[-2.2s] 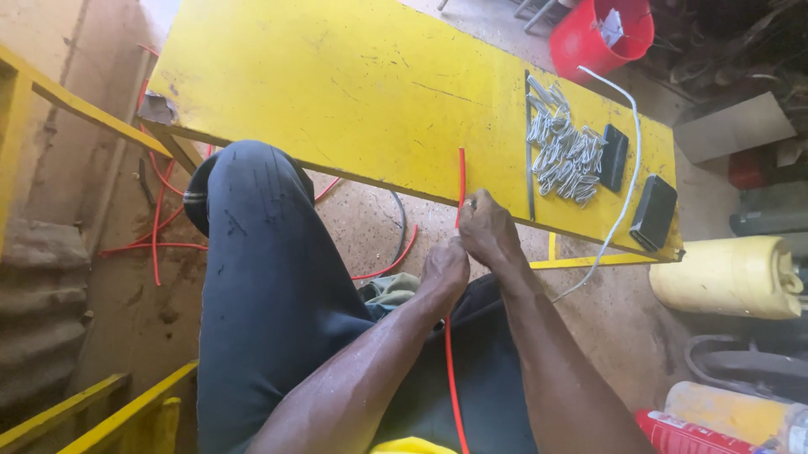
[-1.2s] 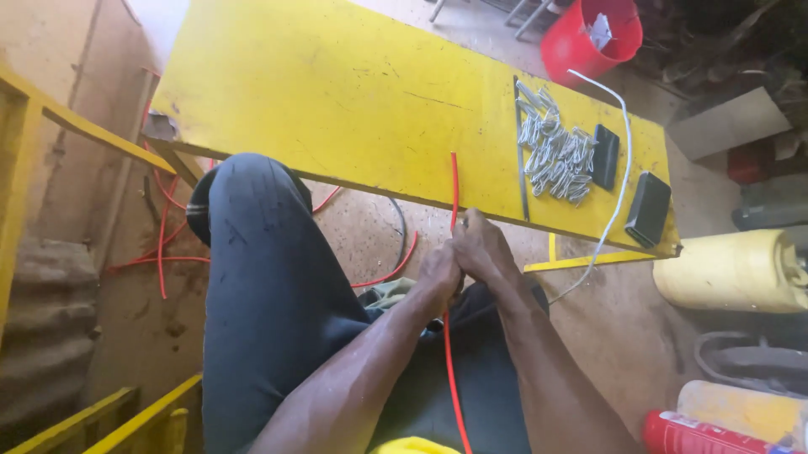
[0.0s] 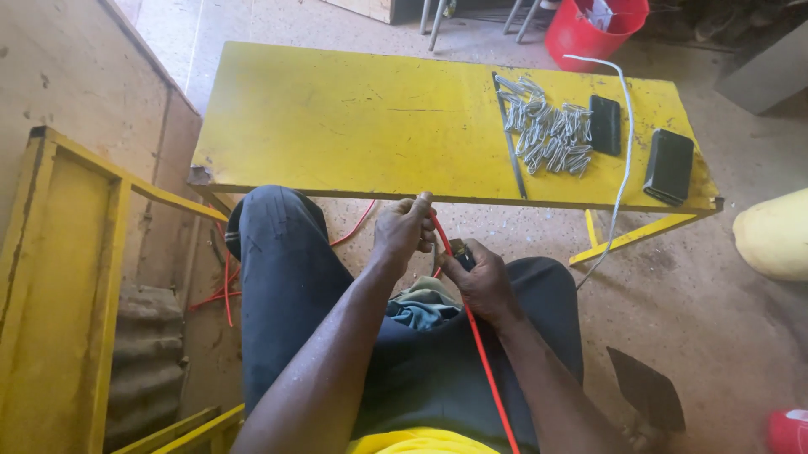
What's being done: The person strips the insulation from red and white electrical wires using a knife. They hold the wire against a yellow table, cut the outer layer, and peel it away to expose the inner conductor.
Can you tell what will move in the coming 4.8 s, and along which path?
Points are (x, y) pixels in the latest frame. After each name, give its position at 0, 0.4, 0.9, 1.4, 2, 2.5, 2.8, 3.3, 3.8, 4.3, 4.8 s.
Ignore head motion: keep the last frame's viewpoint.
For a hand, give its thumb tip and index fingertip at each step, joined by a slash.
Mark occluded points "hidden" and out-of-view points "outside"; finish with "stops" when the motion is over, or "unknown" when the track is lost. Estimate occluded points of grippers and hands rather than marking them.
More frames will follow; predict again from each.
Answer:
red insulated wire: (477, 338) (481, 336) (484, 327) (468, 326) (427, 304) (423, 297) (432, 293) (443, 294) (444, 300) (452, 303) (462, 314)
small dark-handled knife: (463, 255) (470, 253) (466, 242) (454, 240) (440, 310) (446, 314) (454, 310) (467, 306) (467, 306) (479, 315) (484, 287)
left hand: (425, 195)/(433, 213) (423, 193)/(438, 207) (413, 192)/(438, 189) (412, 183)/(425, 184) (393, 178)/(403, 187) (386, 166)/(409, 176) (380, 171)/(388, 180) (378, 171)/(397, 185) (363, 172)/(381, 176) (397, 173)/(411, 195) (403, 187)/(420, 208)
right hand: (436, 261)/(446, 263) (445, 249)/(451, 259) (459, 239)/(445, 249) (450, 238)/(433, 248) (429, 305)/(420, 299) (426, 308)/(415, 302) (431, 306)/(425, 294) (450, 297)/(438, 292) (455, 295)/(434, 288) (462, 306)/(448, 299) (475, 287)/(464, 270)

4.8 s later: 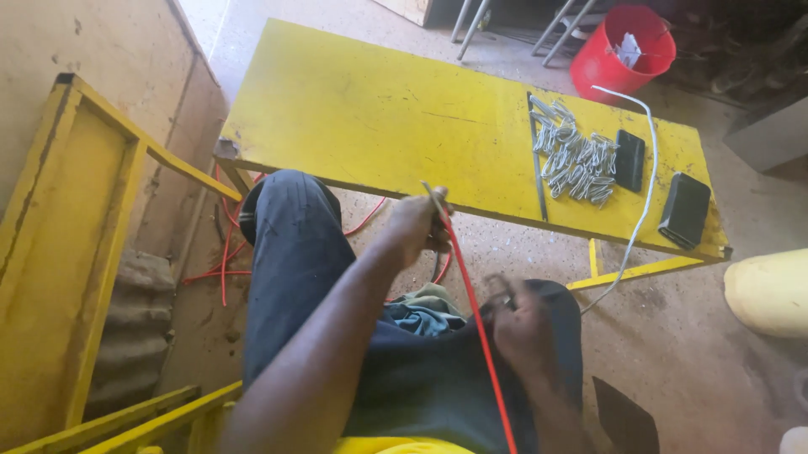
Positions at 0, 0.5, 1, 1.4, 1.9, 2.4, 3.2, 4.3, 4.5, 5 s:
red insulated wire: (480, 323) (489, 336) (473, 349) (482, 345) (510, 335) (492, 301) (484, 298) (478, 301) stops
small dark-handled knife: (506, 299) (479, 226) (475, 250) (506, 230) (514, 192) (523, 172) (489, 202) (487, 210) (487, 211) (487, 222)
left hand: (437, 188)/(450, 212) (462, 227)/(468, 254) (450, 266)/(445, 279) (438, 267)/(432, 263) (506, 274)/(503, 276) (494, 270)/(504, 284) (478, 255)/(495, 282) (479, 249)/(490, 274) stops
right hand: (498, 298)/(488, 279) (454, 225)/(459, 228) (458, 250)/(459, 258) (486, 223)/(489, 227) (488, 186)/(502, 197) (508, 165)/(513, 176) (487, 202)/(481, 205) (485, 206)/(486, 213) (487, 208)/(487, 214) (486, 219)/(486, 225)

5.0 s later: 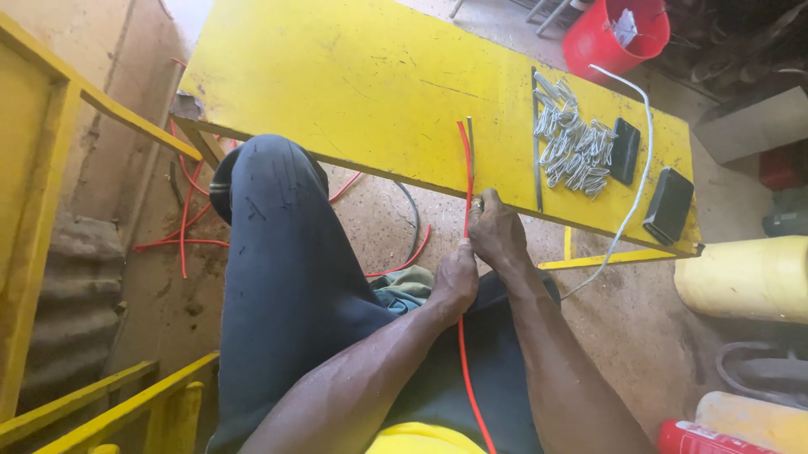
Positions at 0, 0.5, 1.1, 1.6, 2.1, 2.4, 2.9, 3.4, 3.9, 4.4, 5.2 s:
red insulated wire: (462, 293) (461, 296) (461, 294) (461, 294) (460, 297) (458, 293) (457, 296) (490, 302) (495, 292) (478, 292) (440, 311)
small dark-handled knife: (478, 206) (479, 215) (478, 219) (478, 223) (477, 235) (476, 236) (475, 245) (539, 205) (508, 155) (488, 138) (441, 186)
left hand: (466, 239)/(475, 262) (467, 240)/(475, 259) (463, 242)/(474, 265) (463, 243)/(476, 265) (461, 240)/(475, 260) (458, 237)/(471, 260) (456, 239)/(471, 267) (498, 261)/(496, 300) (500, 256)/(481, 281) (480, 216)/(484, 227) (409, 151)/(420, 182)
right hand: (478, 203)/(476, 209) (478, 213)/(476, 220) (477, 217)/(473, 223) (477, 222)/(471, 225) (476, 236)/(473, 239) (473, 236)/(470, 239) (474, 246)/(468, 245) (527, 190)/(528, 193) (496, 147)/(489, 133) (472, 139)/(463, 132) (422, 170)/(410, 183)

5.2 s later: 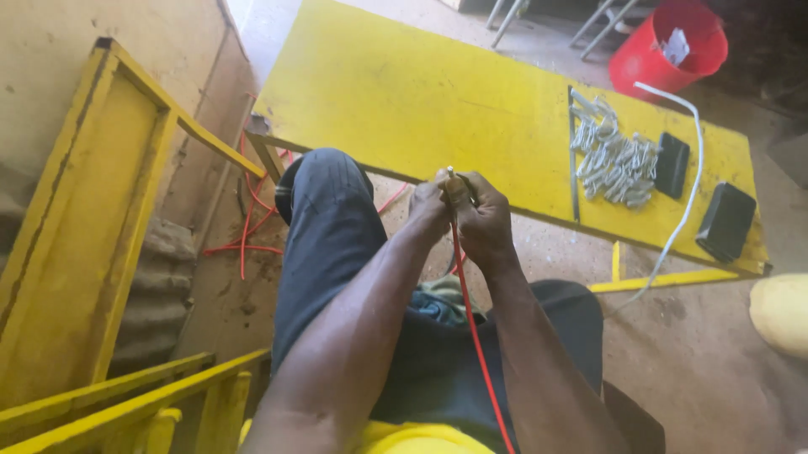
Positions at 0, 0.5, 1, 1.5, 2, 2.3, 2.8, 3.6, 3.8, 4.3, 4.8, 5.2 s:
red insulated wire: (470, 315) (496, 308) (524, 304) (520, 302) (499, 282) (496, 281) (493, 262) (489, 237) (486, 229) (490, 238) (478, 215) (469, 215)
small dark-handled knife: (468, 192) (533, 157) (542, 191) (541, 345) (518, 337) (522, 319) (560, 380) (512, 215) (490, 186) (485, 179) (475, 161) (466, 168)
left hand: (443, 169)/(454, 198) (434, 189)/(432, 187) (493, 218)/(493, 229) (486, 201)/(499, 207) (463, 173)/(494, 202) (452, 165)/(477, 188) (422, 123)/(424, 118) (461, 143)/(454, 132) (457, 143)/(454, 132) (459, 143)/(459, 133) (454, 105)/(463, 101) (451, 78)/(469, 95)
right hand: (451, 177)/(441, 190) (523, 143)/(505, 161) (526, 187)/(526, 170) (530, 332)/(522, 312) (504, 323)/(510, 295) (503, 313)/(496, 290) (544, 370)/(533, 350) (498, 209)/(496, 219) (481, 183)/(475, 187) (478, 175)/(480, 188) (471, 160)/(483, 168) (463, 164)/(472, 173)

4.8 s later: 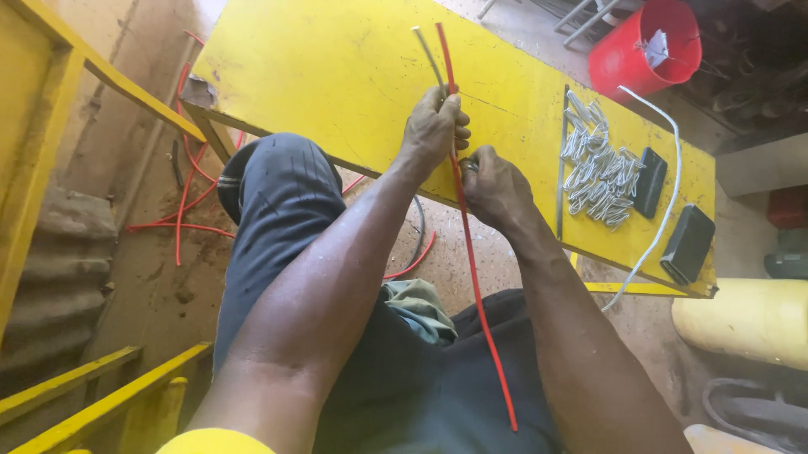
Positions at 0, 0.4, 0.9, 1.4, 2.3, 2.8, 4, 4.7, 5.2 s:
red insulated wire: (466, 227) (457, 227) (454, 227) (453, 234) (450, 238) (448, 235) (445, 221) (443, 222) (442, 229)
small dark-handled knife: (470, 165) (458, 172) (458, 175) (460, 181) (451, 199) (451, 211) (450, 242) (453, 268) (455, 290)
left hand: (453, 96)/(462, 91) (455, 64)/(470, 86) (443, 61)/(453, 103) (446, 67)/(453, 105) (448, 67)/(461, 87) (445, 66)/(460, 79) (454, 62)/(468, 94) (451, 62)/(456, 66) (448, 65)/(461, 88)
right hand: (465, 165)/(476, 174) (456, 169)/(463, 178) (452, 174)/(455, 180) (450, 182)/(449, 186) (451, 201)/(454, 200) (453, 218)/(458, 216) (453, 247)/(458, 245) (452, 274)/(459, 266) (453, 297)/(459, 286)

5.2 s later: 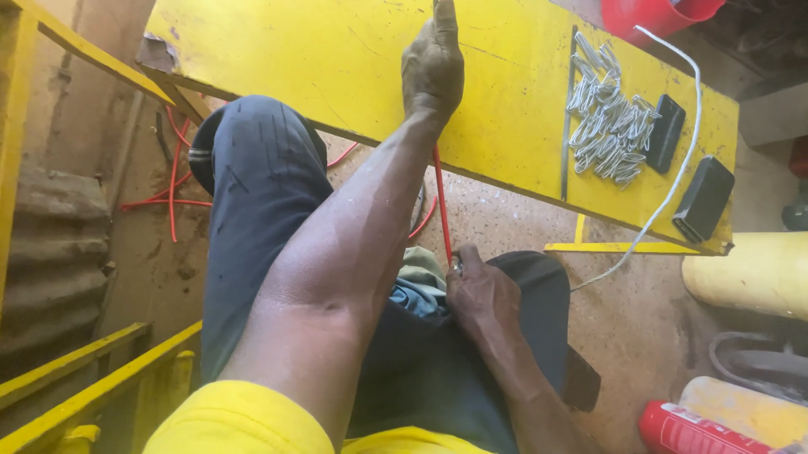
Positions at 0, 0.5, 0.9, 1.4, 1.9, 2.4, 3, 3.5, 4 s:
red insulated wire: (442, 202) (444, 205) (443, 208) (448, 206) (464, 212) (472, 236) (498, 255) (545, 230) (546, 265)
small dark-handled knife: (457, 265) (465, 278) (467, 293) (524, 337) (507, 303) (533, 303) (571, 78) (609, 65) hidden
left hand: (443, 12)/(459, 40) (444, 9)/(456, 49) (442, 13)/(456, 47) (437, 14)/(448, 12) (376, 4)/(449, 14) (446, 74)/(474, 107) (507, 148)/(509, 162) (550, 180)/(543, 201) (581, 188)/(568, 254)
right hand: (455, 272)/(461, 261) (461, 283)/(465, 276) (463, 295)/(467, 294) (517, 333)/(516, 328) (485, 300)/(484, 292) (516, 304)/(510, 282) (520, 74)/(533, 67) (650, 55)/(612, 57) (623, 23)/(608, 21)

